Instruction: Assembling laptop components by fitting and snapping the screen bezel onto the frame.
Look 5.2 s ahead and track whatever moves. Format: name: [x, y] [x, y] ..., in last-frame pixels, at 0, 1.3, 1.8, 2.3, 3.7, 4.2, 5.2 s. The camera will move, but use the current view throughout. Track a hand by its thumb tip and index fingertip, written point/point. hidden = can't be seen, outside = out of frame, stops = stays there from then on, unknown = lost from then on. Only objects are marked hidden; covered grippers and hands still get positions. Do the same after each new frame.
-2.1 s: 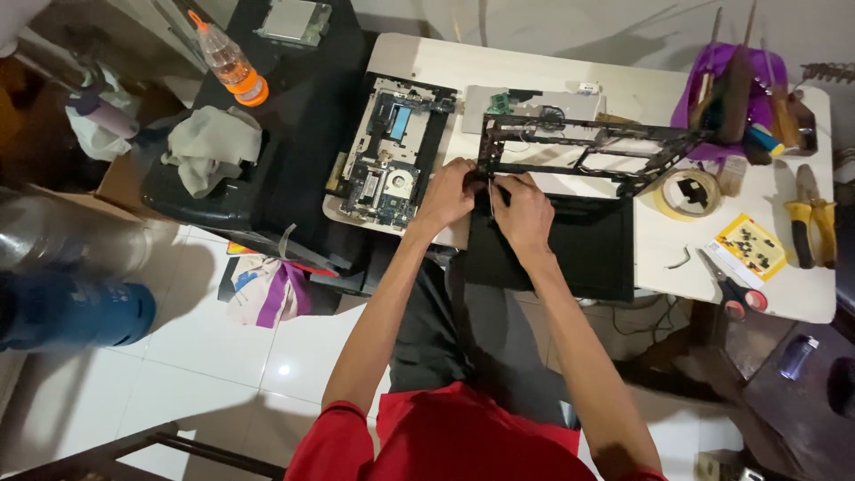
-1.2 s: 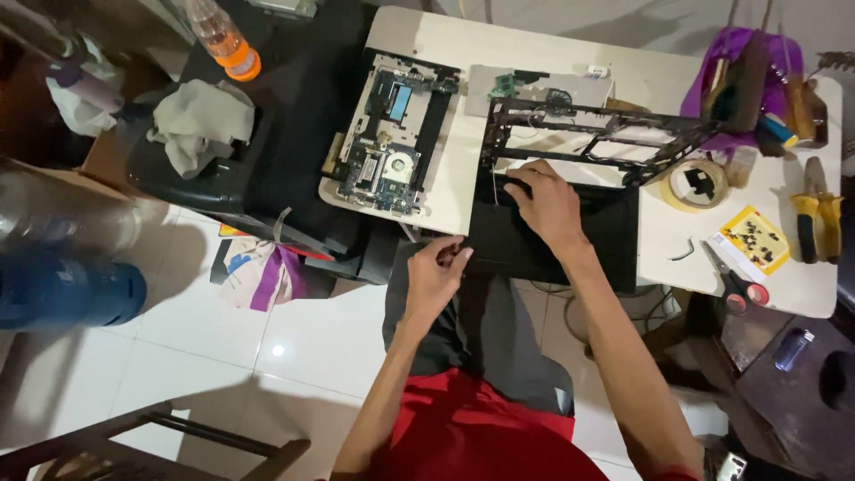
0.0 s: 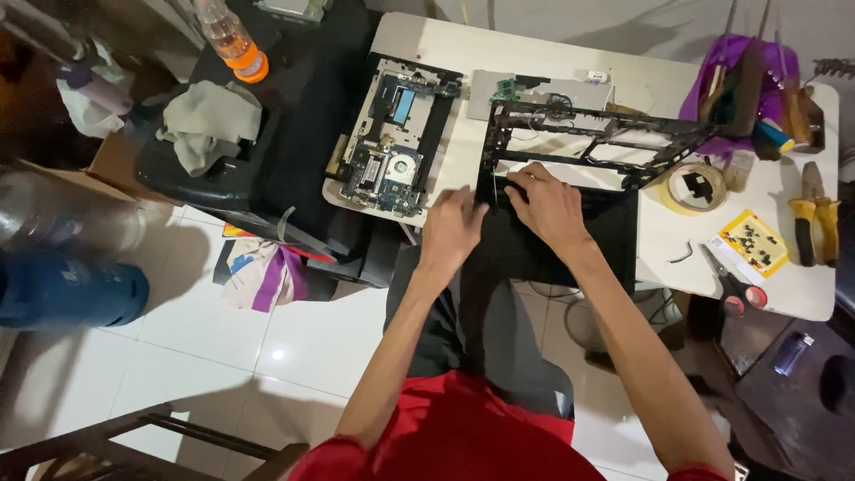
left hand: [485, 205]/[471, 190] [462, 179]/[469, 168] [449, 213]/[463, 208] [454, 240]/[458, 231] [484, 227]/[471, 214] [482, 226]/[469, 218] [477, 224]/[469, 227]
right hand: [510, 190]/[509, 180] [493, 179]/[490, 172] [510, 220]/[507, 204] [489, 263]/[501, 253] [543, 304]/[539, 300] [548, 306]/[543, 303] [549, 316]/[561, 322]

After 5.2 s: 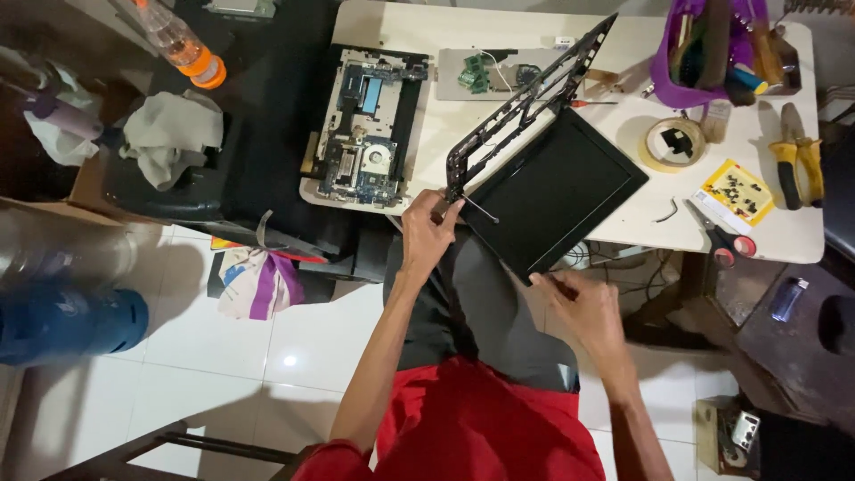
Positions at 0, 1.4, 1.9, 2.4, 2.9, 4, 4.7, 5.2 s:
left hand: [456, 198]/[449, 203] [458, 198]/[447, 199] [454, 199]/[444, 205] [452, 201]/[441, 199] [456, 198]/[445, 202] [455, 198]/[443, 193] [456, 198]/[445, 200] [512, 263]/[506, 268]
right hand: [539, 281]/[552, 286] [531, 276]/[517, 261] [532, 275]/[519, 261] [523, 284]/[516, 264] [535, 277]/[526, 259] [525, 269]/[522, 279] stops

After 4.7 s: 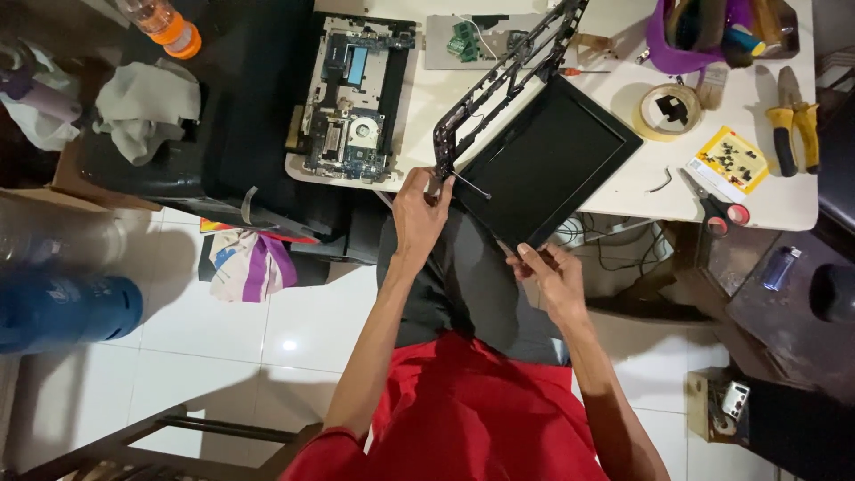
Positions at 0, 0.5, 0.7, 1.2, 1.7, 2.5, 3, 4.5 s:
left hand: [451, 176]/[440, 178] [509, 243]/[503, 248] [513, 242]/[513, 257] [509, 236]/[506, 253] [502, 228]/[501, 245] [495, 220]/[495, 236] [483, 215]/[489, 238] [459, 203]/[470, 209]

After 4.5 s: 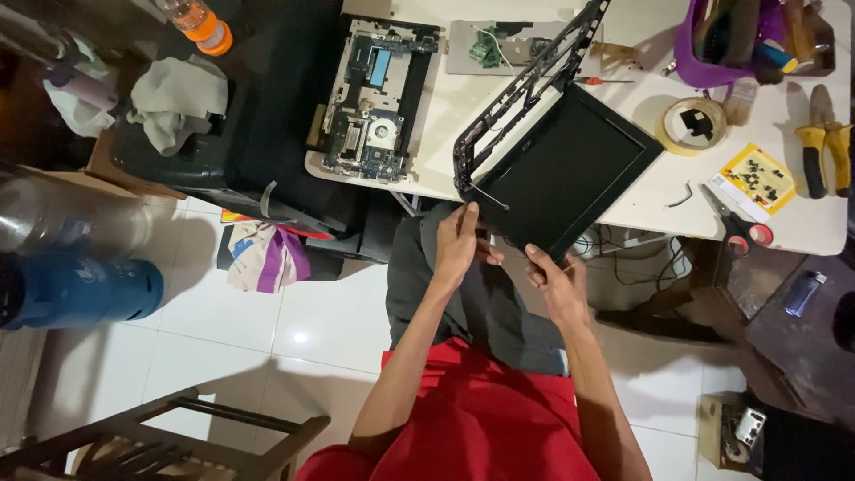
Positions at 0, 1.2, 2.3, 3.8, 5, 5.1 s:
left hand: [473, 204]/[484, 211] [515, 237]/[517, 254] [516, 245]/[515, 261] [520, 237]/[515, 258] [549, 230]/[545, 257] [548, 231]/[544, 255]
right hand: [529, 247]/[539, 258] [540, 242]/[547, 283] [564, 231]/[566, 249] stops

